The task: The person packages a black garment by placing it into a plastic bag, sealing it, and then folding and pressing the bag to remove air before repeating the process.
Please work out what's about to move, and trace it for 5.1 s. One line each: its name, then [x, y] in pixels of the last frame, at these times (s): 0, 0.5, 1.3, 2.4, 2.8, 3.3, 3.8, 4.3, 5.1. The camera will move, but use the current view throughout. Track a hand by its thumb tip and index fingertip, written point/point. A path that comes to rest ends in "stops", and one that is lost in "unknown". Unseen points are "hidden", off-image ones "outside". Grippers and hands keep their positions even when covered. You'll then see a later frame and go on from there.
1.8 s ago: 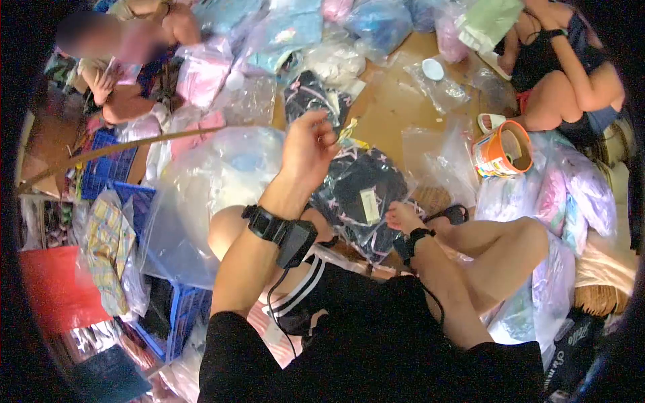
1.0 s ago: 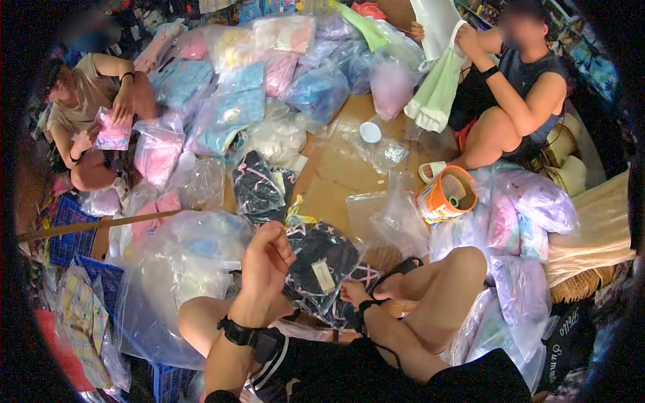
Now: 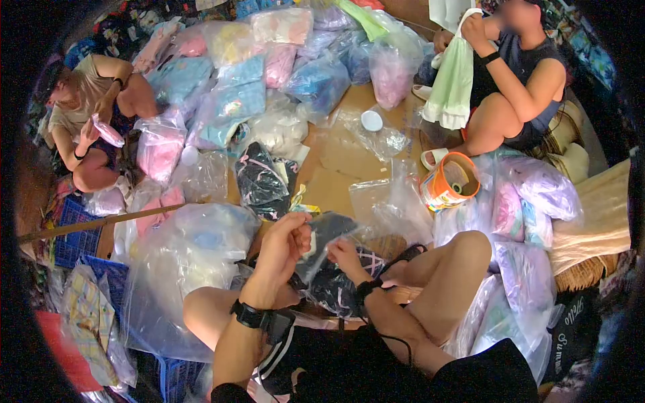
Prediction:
black bow-print garment in clear plastic bag: [322, 242] [324, 268] [311, 271] [343, 283] [335, 288] stops
left hand: [299, 217]/[307, 218] [322, 246]/[321, 253] [301, 254]/[298, 259] [343, 239]/[338, 233] [324, 251]/[324, 242] [323, 250]/[323, 245] [327, 252]/[323, 248] [317, 250]/[316, 247] [315, 261]/[308, 261]
right hand: [329, 245]/[330, 252] [323, 256]/[328, 255] [310, 307]/[323, 306] [343, 220]/[316, 231] [334, 226]/[312, 240] [331, 230]/[314, 248] [327, 237]/[319, 249] [334, 238]/[328, 245] [323, 255]/[318, 255]

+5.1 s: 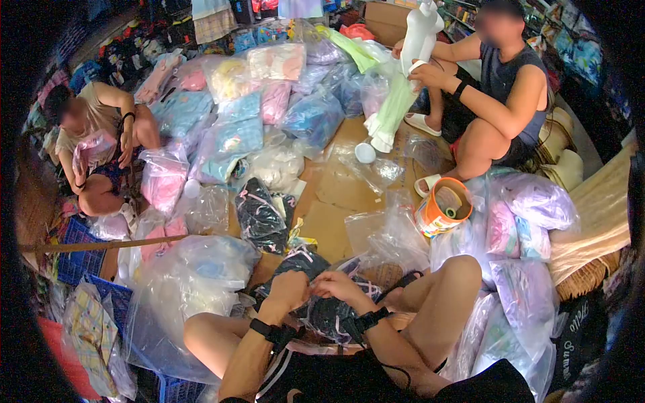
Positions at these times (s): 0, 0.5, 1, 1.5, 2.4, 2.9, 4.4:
left hand: [309, 289]/[302, 289] [321, 293]/[306, 290] [316, 291]/[303, 288] [312, 292]/[304, 289] [295, 297]/[293, 293] [312, 294]/[304, 291] [299, 283]/[297, 283]

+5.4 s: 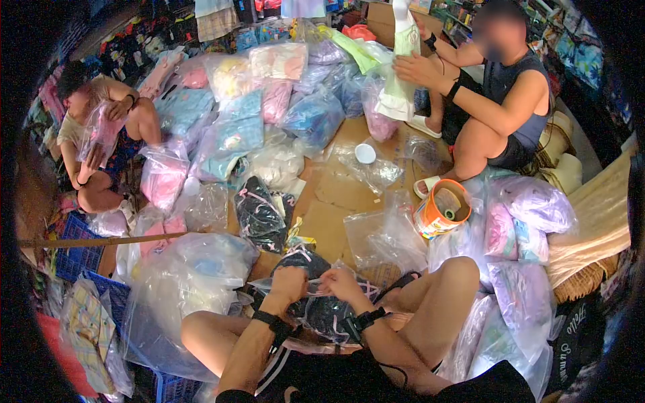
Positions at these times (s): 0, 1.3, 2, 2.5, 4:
black bow-print garment in clear plastic bag: [326, 310] [329, 309] [328, 307] [326, 312] [323, 295]
left hand: [304, 286]/[301, 285] [313, 288]/[305, 286] [308, 286]/[305, 286] [318, 282]/[310, 286] [298, 296]/[298, 292]
right hand: [322, 278]/[320, 280] [334, 279]/[332, 282] [346, 261]/[355, 253] [328, 280]/[341, 270] [334, 314]/[336, 312]

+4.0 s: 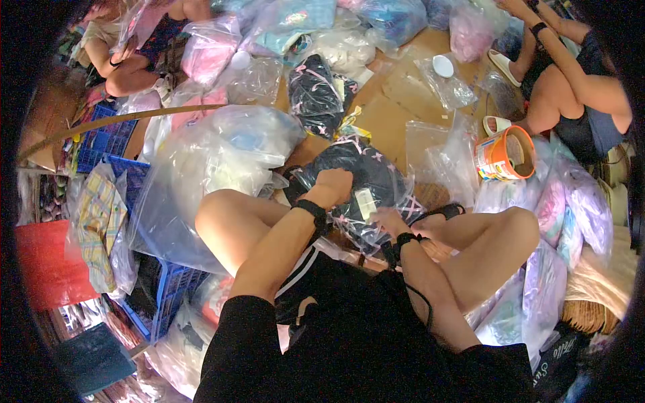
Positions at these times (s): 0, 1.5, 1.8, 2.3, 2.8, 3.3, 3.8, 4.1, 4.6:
white paper tag: [366, 204] [366, 208] [369, 207] [395, 202] [364, 211] [363, 204] [372, 196] [373, 196] [368, 195]
right hand: [371, 221]/[372, 219] [370, 210]/[371, 206] [368, 215]/[367, 207] [392, 201]/[391, 199] [357, 225]/[358, 213] [358, 221]/[359, 207] [363, 208]/[365, 206] [366, 202]/[363, 201] [368, 205]/[368, 204]

